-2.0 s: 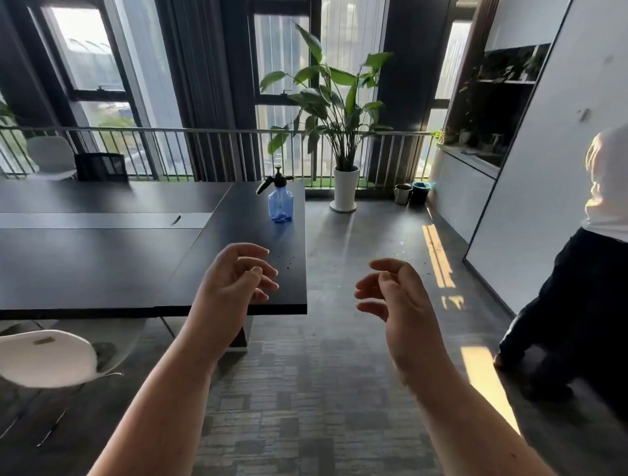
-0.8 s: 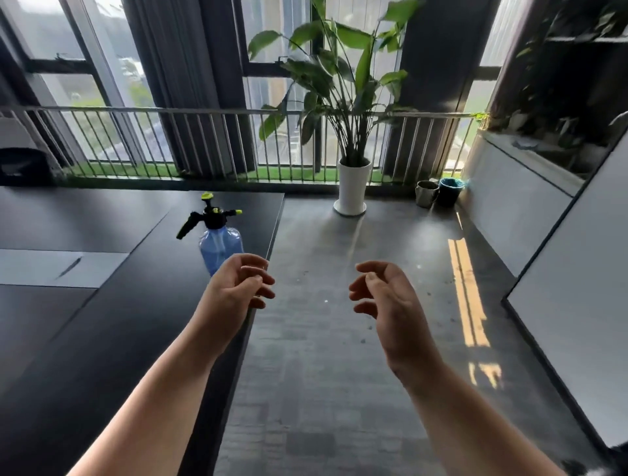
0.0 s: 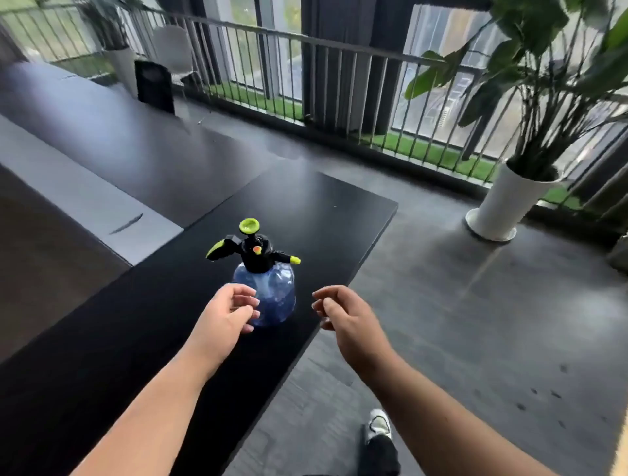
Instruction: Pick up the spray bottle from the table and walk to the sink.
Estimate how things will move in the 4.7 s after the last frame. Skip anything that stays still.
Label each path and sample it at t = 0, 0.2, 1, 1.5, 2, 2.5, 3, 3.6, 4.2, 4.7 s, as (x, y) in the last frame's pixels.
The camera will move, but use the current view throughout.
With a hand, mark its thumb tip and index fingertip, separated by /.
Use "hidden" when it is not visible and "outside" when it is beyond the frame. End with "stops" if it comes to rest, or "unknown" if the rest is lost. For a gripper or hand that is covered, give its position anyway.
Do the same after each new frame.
blue pump spray bottle: (263, 278) (263, 278) (265, 276) (290, 227) (478, 175) outside outside outside outside outside
left hand: (242, 311)/(254, 296) (241, 294)/(243, 278) (264, 265)/(246, 243) (293, 209)/(284, 189) (499, 150)/(498, 130) outside outside outside outside outside
right hand: (326, 301)/(311, 297) (311, 285)/(301, 282) (270, 263)/(255, 237) (294, 206)/(292, 187) (500, 154)/(508, 134) outside outside outside outside outside

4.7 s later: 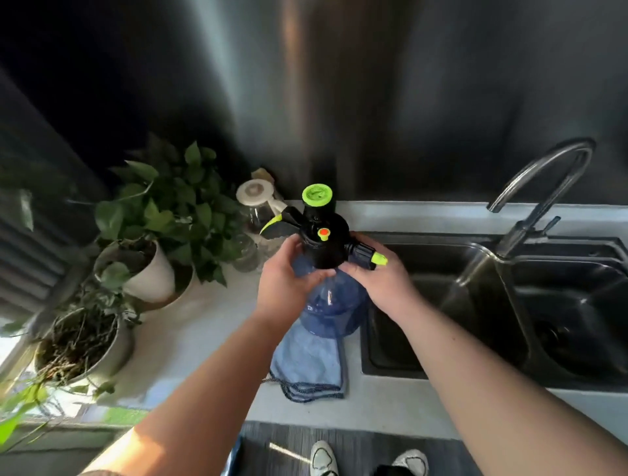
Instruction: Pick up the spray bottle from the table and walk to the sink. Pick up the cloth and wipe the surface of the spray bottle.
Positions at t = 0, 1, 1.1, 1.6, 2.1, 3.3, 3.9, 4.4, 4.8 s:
blue pump spray bottle: (329, 278) (309, 261) (311, 262) (308, 261) (308, 261) (314, 259) (314, 226) (295, 185) (300, 176)
light blue cloth: (309, 361) (309, 361) (309, 361) (308, 357) (312, 332) (342, 265) (363, 193) (286, 179) (365, 132)
left hand: (337, 272)/(315, 239) (311, 257)/(287, 238) (312, 265)/(283, 239) (282, 335)/(268, 317) (287, 309)/(282, 309) (329, 239)/(309, 233) (309, 154)/(313, 161) (307, 94)/(315, 117) (277, 28)/(306, 86)
right hand: (338, 266)/(345, 236) (316, 250)/(312, 230) (328, 249)/(326, 225) (319, 339)/(331, 325) (319, 325)/(324, 310) (333, 265)/(341, 239) (354, 181)/(336, 195) (290, 216)/(276, 164) (361, 120)/(330, 135)

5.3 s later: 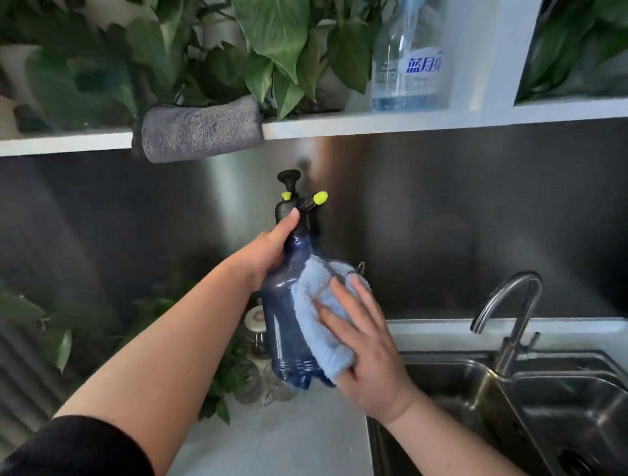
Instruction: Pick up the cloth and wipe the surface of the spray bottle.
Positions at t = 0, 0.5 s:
blue pump spray bottle: (302, 294) (315, 294)
light blue cloth: (324, 312) (390, 325)
left hand: (302, 211)/(311, 239) (283, 197)/(311, 219)
right hand: (321, 341)/(313, 296) (391, 309)/(361, 305)

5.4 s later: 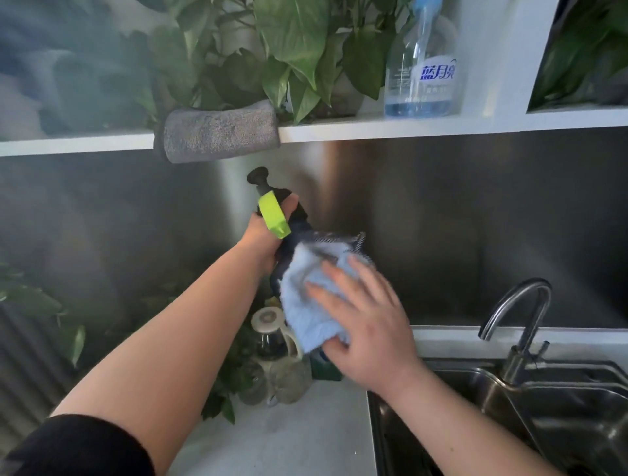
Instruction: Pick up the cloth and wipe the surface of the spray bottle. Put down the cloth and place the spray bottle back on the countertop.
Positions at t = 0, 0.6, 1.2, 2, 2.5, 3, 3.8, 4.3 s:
blue pump spray bottle: (299, 260) (313, 269) (325, 277) (345, 277) (322, 294) (309, 299) (278, 355) (316, 345)
light blue cloth: (314, 292) (394, 264) (298, 337) (381, 357) (407, 314) (378, 354) (331, 446) outside
left hand: (295, 197)/(293, 201) (270, 179)/(278, 202) (294, 214)/(267, 225) (281, 215)/(295, 234) (267, 224)/(271, 236) (259, 237)/(260, 240) (286, 317)/(262, 306) (324, 326)/(299, 308)
right hand: (326, 323)/(311, 279) (389, 256)/(365, 261) (310, 371)/(285, 335) (379, 304)/(348, 297) (415, 301)/(388, 290) (389, 332)/(360, 322) (339, 456)/(329, 432) outside

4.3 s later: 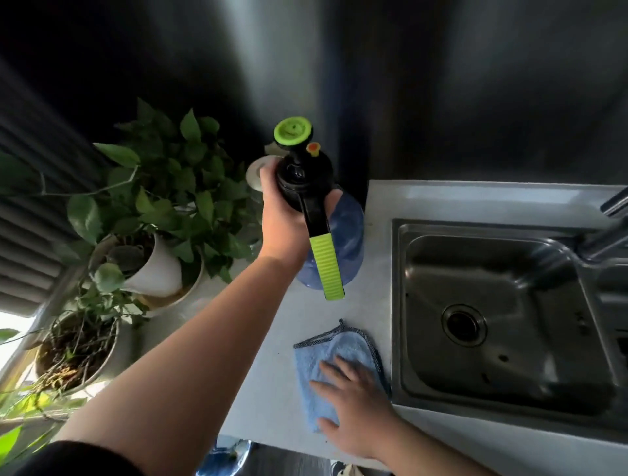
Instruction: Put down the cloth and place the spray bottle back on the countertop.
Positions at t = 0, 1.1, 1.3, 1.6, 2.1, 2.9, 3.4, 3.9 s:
blue pump spray bottle: (320, 221) (342, 252) (344, 252) (341, 251) (343, 251) (345, 261) stops
left hand: (334, 192)/(292, 162) (348, 276)/(315, 245) (328, 265)/(313, 226) (324, 295)/(302, 266) (313, 270)/(290, 252) (344, 273)/(318, 239) (330, 274)/(318, 231) (331, 272)/(318, 229)
right hand: (320, 414)/(311, 375) (354, 264)/(357, 217) (354, 272)/(367, 234) (364, 252)/(367, 220) (373, 256)/(376, 239) (366, 276)/(374, 251) (358, 277)/(365, 236) (358, 277)/(366, 235)

